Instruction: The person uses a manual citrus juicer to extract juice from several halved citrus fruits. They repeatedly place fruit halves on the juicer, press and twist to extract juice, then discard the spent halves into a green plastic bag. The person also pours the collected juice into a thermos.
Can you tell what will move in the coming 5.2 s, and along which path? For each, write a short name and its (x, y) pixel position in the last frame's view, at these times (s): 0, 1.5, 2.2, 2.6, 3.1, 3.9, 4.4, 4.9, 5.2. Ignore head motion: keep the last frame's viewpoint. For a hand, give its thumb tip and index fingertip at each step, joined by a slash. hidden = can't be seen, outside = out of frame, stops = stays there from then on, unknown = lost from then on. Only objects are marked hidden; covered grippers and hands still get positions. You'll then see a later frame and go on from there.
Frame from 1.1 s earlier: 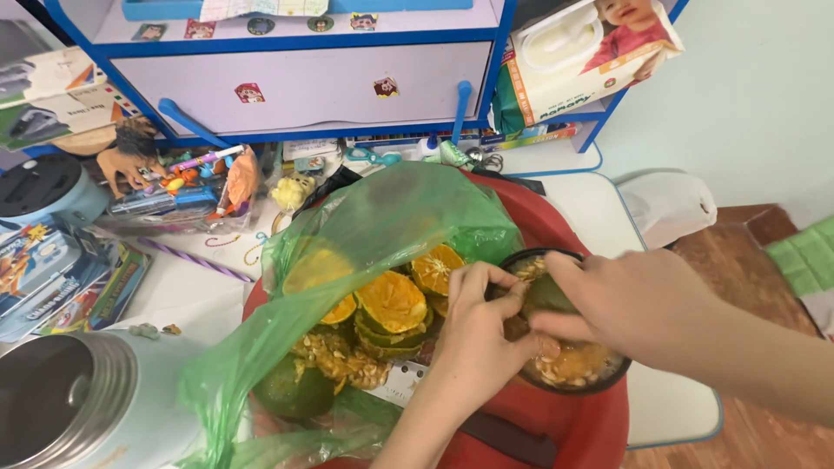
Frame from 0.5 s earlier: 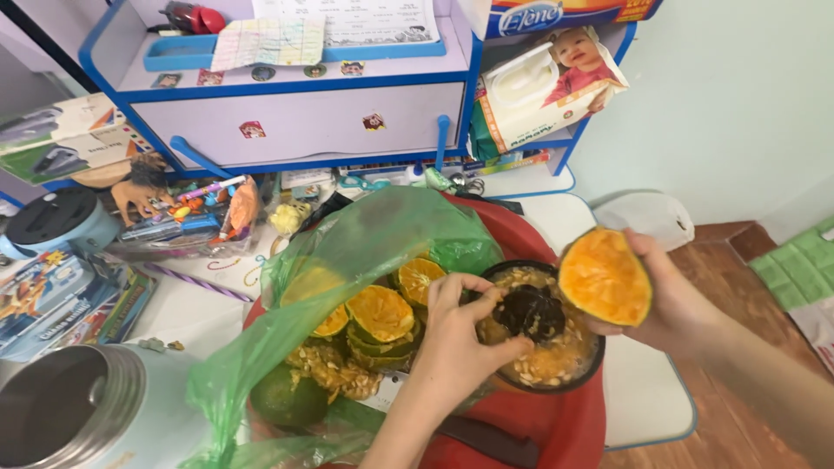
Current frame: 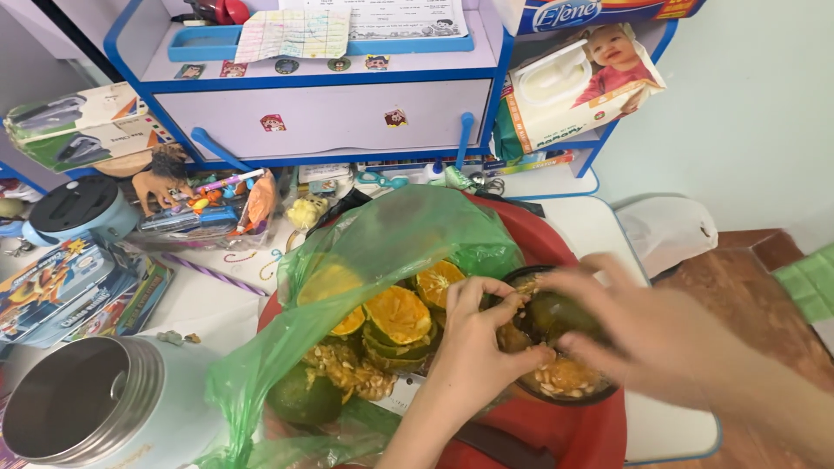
green citrus half with orange pulp: (563, 314) (658, 286) (437, 307) hidden hidden hidden (449, 304) stops
dark green citrus half: hidden hidden hidden hidden hidden (451, 310) (624, 281) (585, 315) (585, 312)
left hand: (545, 359)/(523, 304) (554, 342)/(525, 299) (552, 345)/(534, 298) (564, 339)/(536, 306) (562, 344)/(541, 304) (553, 335)/(533, 287) (557, 358)/(537, 304) stops
right hand: (575, 342)/(560, 277) (666, 272)/(620, 259) (467, 309)/(418, 281) (418, 271)/(424, 257) (441, 307)/(444, 253) (457, 359)/(423, 300) (650, 290)/(652, 257) (596, 357)/(598, 278) (592, 360)/(588, 275)

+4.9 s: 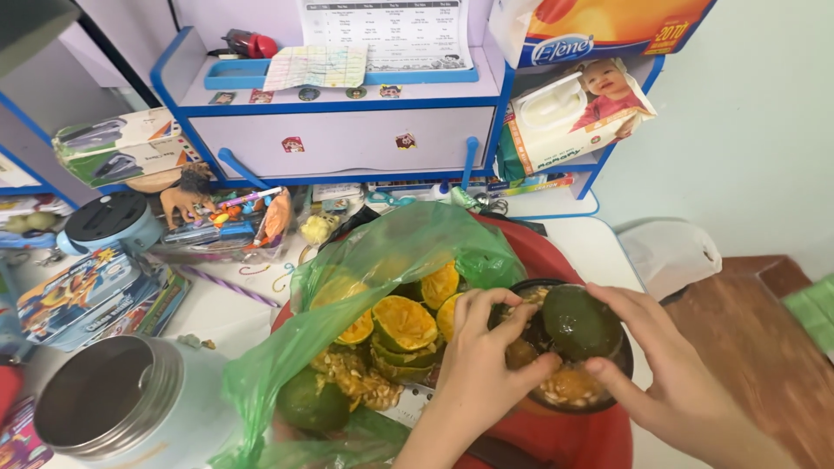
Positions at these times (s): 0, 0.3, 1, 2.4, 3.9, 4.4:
dark green citrus half: (580, 323) (580, 320) (583, 322) (557, 311) (561, 306) (567, 320)
right hand: (591, 364)/(591, 288) (587, 366)/(582, 285) (588, 365)/(568, 277) (546, 340)/(577, 290) (556, 348)/(575, 269) (596, 370)/(562, 284)

